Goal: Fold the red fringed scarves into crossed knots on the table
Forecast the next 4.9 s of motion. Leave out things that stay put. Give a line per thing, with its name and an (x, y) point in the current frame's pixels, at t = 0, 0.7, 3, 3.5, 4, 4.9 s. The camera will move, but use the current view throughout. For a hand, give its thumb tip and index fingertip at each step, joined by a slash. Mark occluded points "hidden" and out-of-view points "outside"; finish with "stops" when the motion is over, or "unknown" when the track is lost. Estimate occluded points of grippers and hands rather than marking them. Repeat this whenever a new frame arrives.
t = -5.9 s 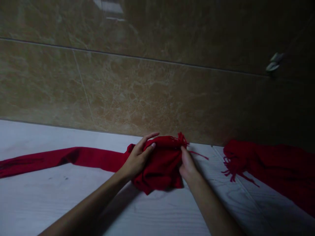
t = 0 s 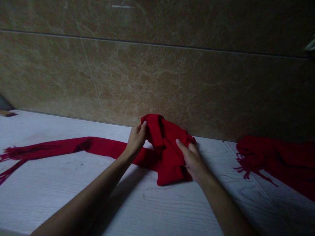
red fringed scarf: (165, 149) (161, 150) (172, 162) (162, 164) (164, 159) (173, 149)
left hand: (148, 121)/(149, 130) (145, 119)/(154, 120) (173, 151)/(173, 151) (169, 140)/(168, 129) (154, 137)/(154, 122) (159, 141)/(159, 143)
right hand: (176, 139)/(175, 139) (187, 134)/(174, 132) (218, 128)/(202, 134) (179, 138)/(168, 138) (180, 136)/(178, 131) (214, 129)/(202, 123)

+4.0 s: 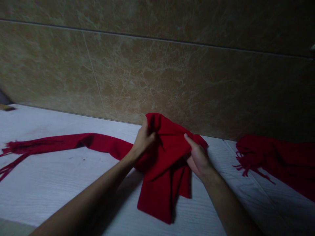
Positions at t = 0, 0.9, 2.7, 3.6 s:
red fringed scarf: (166, 156) (175, 146) (169, 147) (167, 149)
left hand: (156, 134)/(156, 119) (161, 139)/(161, 140) (147, 118)/(154, 120) unknown
right hand: (183, 134)/(180, 129) (217, 127)/(205, 121) (194, 128)/(185, 125) (204, 128)/(193, 122)

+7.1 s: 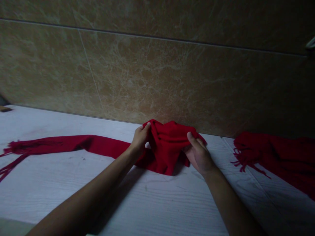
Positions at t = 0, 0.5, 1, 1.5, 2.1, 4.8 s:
red fringed scarf: (165, 144) (166, 144) (168, 144) (172, 150) (170, 142) (165, 146)
left hand: (153, 122)/(153, 128) (155, 120)/(157, 127) (158, 120)/(164, 124) (161, 124)/(173, 134) (164, 128)/(170, 129) (156, 127)/(157, 128)

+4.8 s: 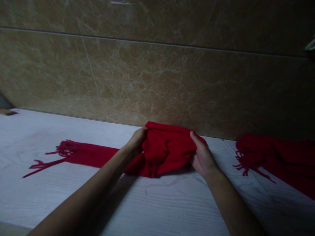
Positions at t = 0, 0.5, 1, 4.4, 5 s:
red fringed scarf: (165, 149) (164, 151) (174, 148) (170, 145) (187, 154)
left hand: (156, 129)/(157, 130) (148, 122)/(154, 125) (171, 152)/(173, 149) (135, 116)/(143, 123) (167, 156)/(156, 159)
right hand: (188, 131)/(182, 129) (196, 130)/(184, 127) (212, 126)/(197, 123) (211, 127)/(195, 125) (213, 131)/(203, 126)

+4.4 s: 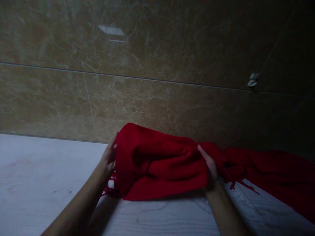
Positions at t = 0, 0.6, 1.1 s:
red fringed scarf: (160, 164) (177, 172) (177, 173)
left hand: (127, 137)/(135, 143) (157, 175)/(148, 179) (162, 190)/(152, 185)
right hand: (194, 145)/(181, 143) (197, 147)/(189, 143) (196, 146)/(185, 144)

